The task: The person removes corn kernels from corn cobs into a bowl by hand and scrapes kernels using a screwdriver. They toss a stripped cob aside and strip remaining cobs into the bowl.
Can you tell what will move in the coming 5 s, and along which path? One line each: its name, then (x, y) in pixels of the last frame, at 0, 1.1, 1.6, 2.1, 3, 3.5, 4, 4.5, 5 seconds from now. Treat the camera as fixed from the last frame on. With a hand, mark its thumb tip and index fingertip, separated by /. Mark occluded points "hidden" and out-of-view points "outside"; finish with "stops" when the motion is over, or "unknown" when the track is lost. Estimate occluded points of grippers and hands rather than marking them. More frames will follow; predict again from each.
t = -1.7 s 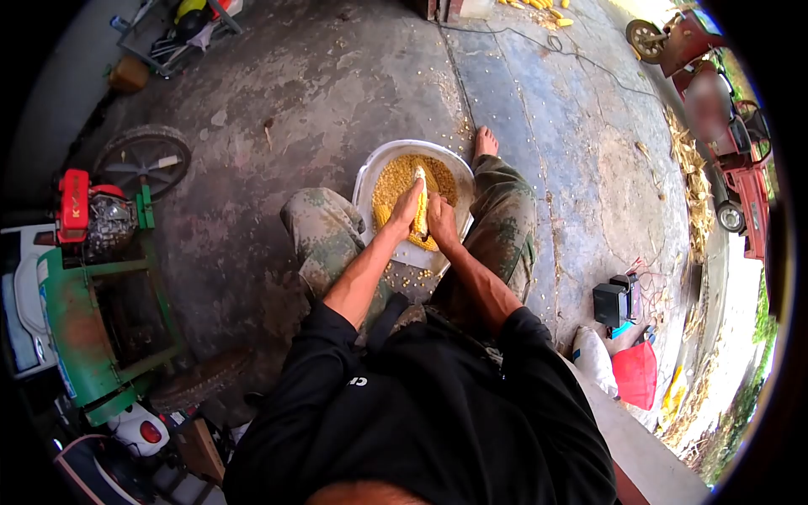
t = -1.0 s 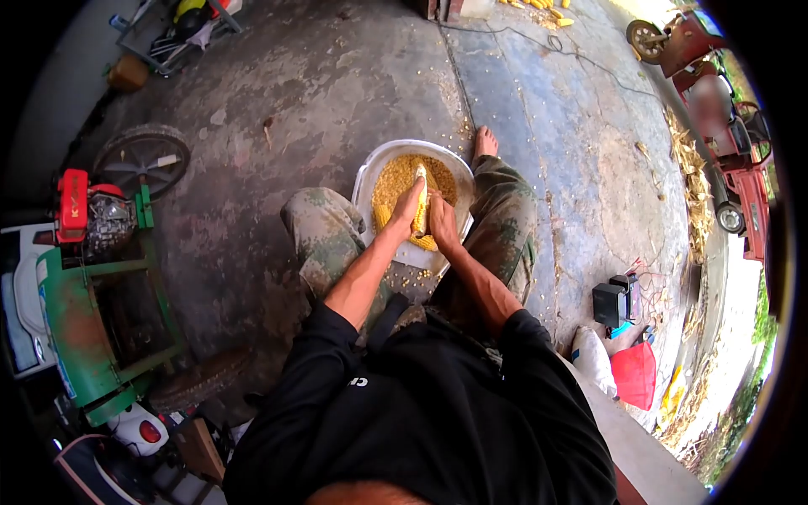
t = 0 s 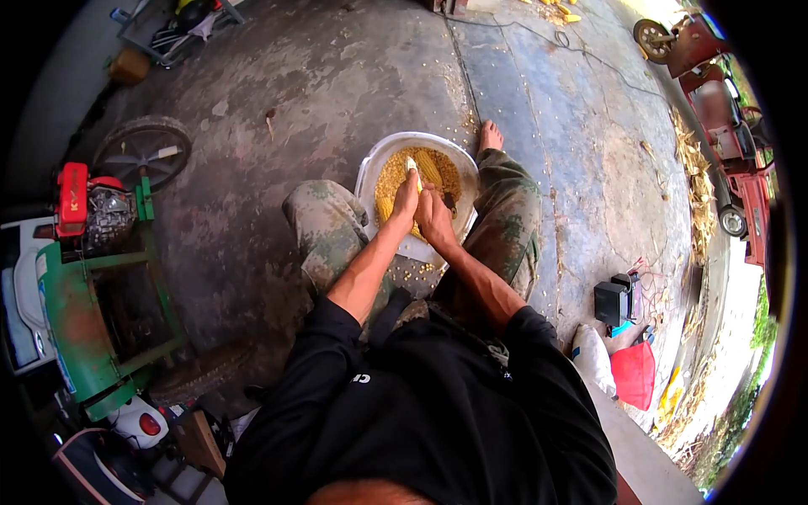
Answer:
pale, mostly stripped corn cob: (415, 184) (415, 199) (413, 191) (416, 185) (426, 197) (424, 196) (424, 205) (421, 209) (418, 213)
left hand: (412, 169)/(428, 181) (409, 171)/(417, 181) (403, 166)/(414, 174) (414, 168)/(426, 177) (424, 171)/(437, 186) (416, 169)/(433, 178) (432, 184)/(440, 197) (424, 180)/(435, 199) (437, 198)/(436, 206)
right hand: (424, 192)/(422, 189) (422, 196)/(421, 206) (437, 185)/(434, 177) (421, 192)/(423, 195) (437, 186)/(429, 189) (446, 187)/(443, 180) (439, 183)/(438, 191) (444, 183)/(438, 186) (439, 187)/(433, 193)

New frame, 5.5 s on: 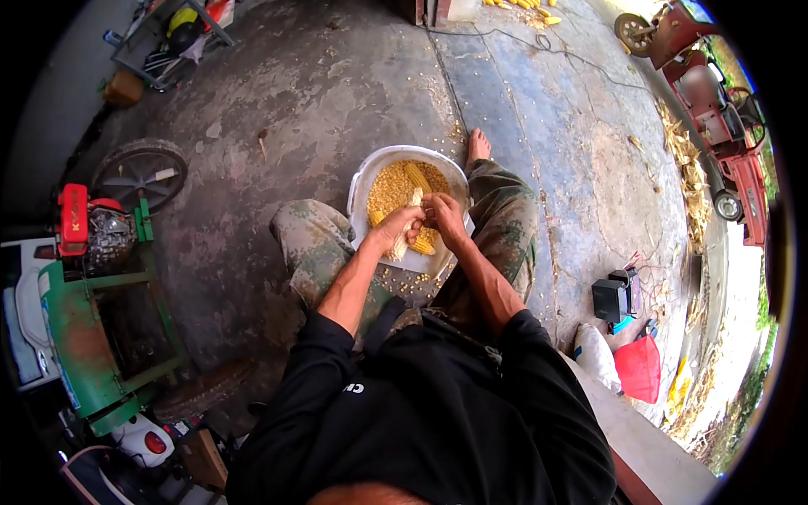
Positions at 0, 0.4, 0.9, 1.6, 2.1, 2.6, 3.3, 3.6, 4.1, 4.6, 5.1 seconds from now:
pale, mostly stripped corn cob: (407, 225) (406, 224) (405, 214) (406, 232) (410, 232) (410, 226) (421, 215) (455, 212) hidden hidden hidden
left hand: (424, 211)/(422, 219) (425, 217)/(423, 217) (417, 213)/(411, 197) (412, 219)/(419, 215) (420, 227)/(423, 214) (420, 229)/(416, 212) (394, 220)/(384, 197) (398, 227)/(393, 217) (403, 219)/(399, 213) (389, 220)/(387, 213) (374, 202)/(371, 196)
right hand: (430, 196)/(423, 200) (425, 200)/(425, 207) (429, 204)/(423, 204) (430, 204)/(423, 206) (431, 206)/(428, 213) (434, 202)/(424, 202) (435, 201)/(439, 199) (482, 201)/(475, 201) (748, 331)/(748, 323) (513, 163)/(502, 160) (452, 192)/(448, 194)

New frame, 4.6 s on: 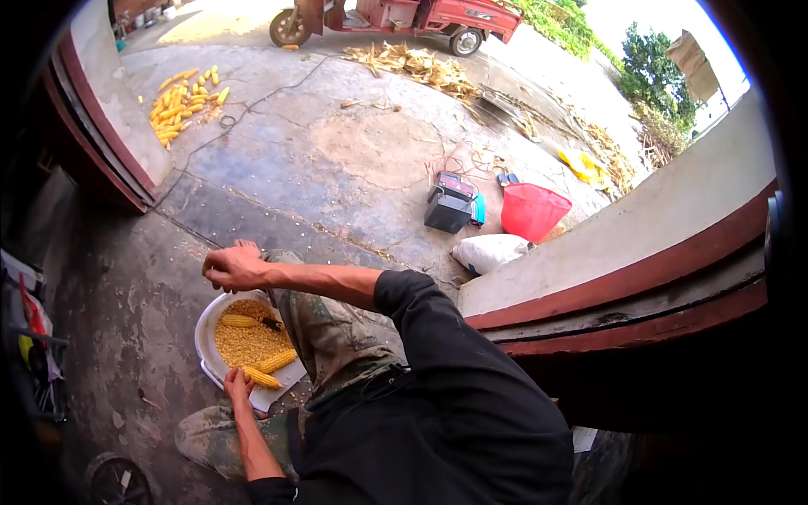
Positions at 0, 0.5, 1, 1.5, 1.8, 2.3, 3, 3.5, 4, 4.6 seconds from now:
large yellow corn cob: (276, 361) (276, 361) (276, 361) (276, 361) (267, 361) (237, 363) (214, 357) (211, 359) (219, 366) (226, 378)
screwdriver with black and yellow handle: (265, 321) (265, 321) (265, 321) (265, 321) (265, 321) (264, 320) (262, 319) (254, 327) (216, 325) (216, 327)
left hand: (240, 369)/(236, 366) (216, 372)/(213, 370) (211, 373)/(209, 371) (203, 375)/(203, 376) (208, 374)/(207, 374) (247, 367)/(233, 367) (210, 359)/(223, 356) (202, 362)/(218, 349) (219, 366)/(221, 359) (223, 377)/(232, 369)
right hand: (211, 275)/(209, 279) (249, 309)/(250, 313) (269, 331)/(271, 329) (282, 364)/(277, 350) (276, 367)/(277, 350) (226, 355)/(237, 355) (272, 326)/(274, 317) (256, 337)/(268, 336) (216, 335)/(231, 341) (225, 342)/(233, 348)

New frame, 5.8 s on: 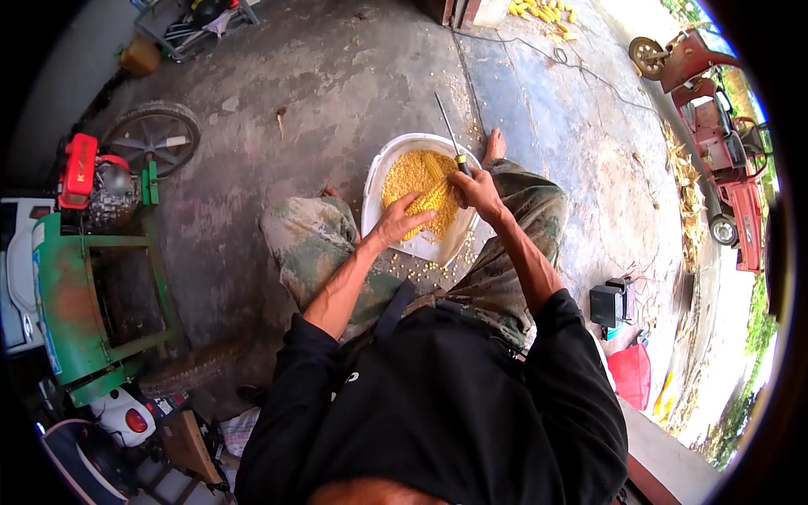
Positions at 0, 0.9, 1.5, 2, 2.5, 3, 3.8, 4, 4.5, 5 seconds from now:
large yellow corn cob: (427, 207) (414, 190) (414, 208) (416, 207) (416, 206) (416, 203) stops
screwdriver with black and yellow handle: (461, 160) (590, 159) (447, 223) (437, 227) (435, 226) (434, 224) (434, 224) (434, 225) (427, 223) (424, 212)
left hand: (431, 213)/(423, 195) (404, 180)/(423, 190) (406, 196)/(416, 202) (406, 203)/(422, 203) (405, 199)/(421, 197) stops
right hand: (453, 174)/(455, 186) (580, 164)/(576, 167) (454, 235)/(455, 226) (444, 241)/(445, 227) (442, 240)/(445, 229) (441, 236)/(444, 226) (441, 235)/(444, 225) (441, 233)/(445, 228) (432, 227)/(432, 227) (429, 218)/(432, 210)

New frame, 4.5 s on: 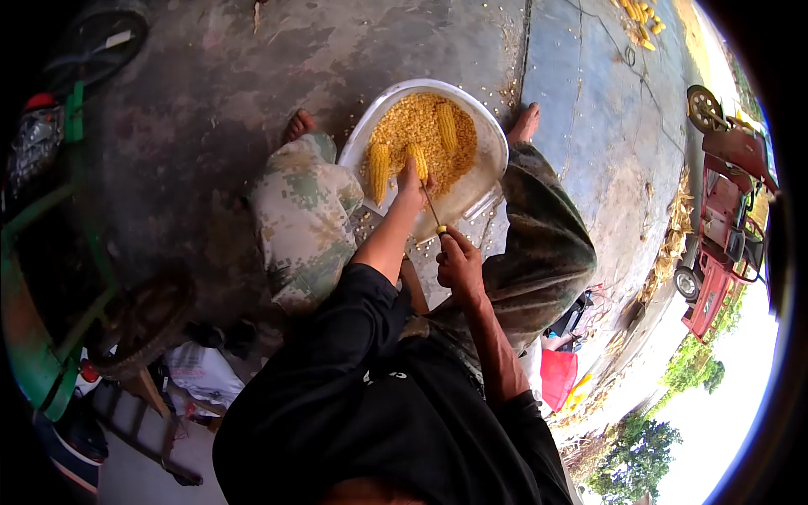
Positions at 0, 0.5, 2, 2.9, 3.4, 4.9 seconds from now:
screwdriver with black and yellow handle: (441, 229) (440, 212) (445, 218) (436, 207) (462, 184) (436, 192)
right hand: (445, 238)/(442, 228) (444, 221)/(448, 207) (449, 226)/(451, 217) (437, 212)/(440, 199) (475, 183)/(471, 191) (436, 201)/(435, 194)

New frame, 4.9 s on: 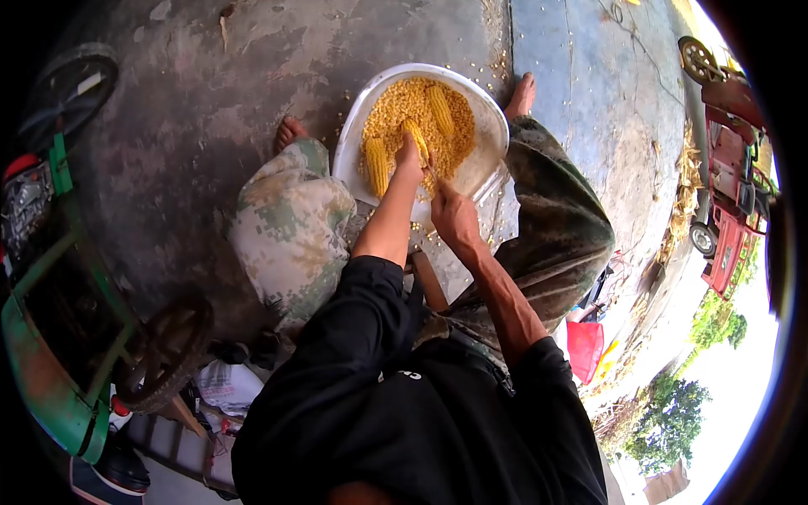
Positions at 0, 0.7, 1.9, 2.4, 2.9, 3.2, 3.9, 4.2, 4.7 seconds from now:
large yellow corn cob: (415, 141) (411, 143) (417, 140) (418, 140) (421, 146) (430, 150) (489, 183) (485, 151) (486, 143)
screwdriver with black and yellow handle: (438, 183) (460, 157) (443, 178) (435, 160) (460, 162) (470, 139) (489, 164) stops
left hand: (404, 130)/(421, 142) (402, 127)/(416, 143) (408, 127)/(423, 142) (410, 127)/(426, 141) (409, 135)/(429, 142) (428, 139)/(432, 151) (525, 160)/(516, 172) (528, 116)/(519, 135) (530, 126)/(518, 103)
right hand: (439, 193)/(437, 186) (473, 156)/(467, 165) (448, 183)/(445, 177) (439, 162)/(437, 159) (463, 170)/(461, 168) (471, 165)/(481, 145) (541, 132)/(508, 141) (534, 101)/(500, 86) (537, 105)/(505, 82)

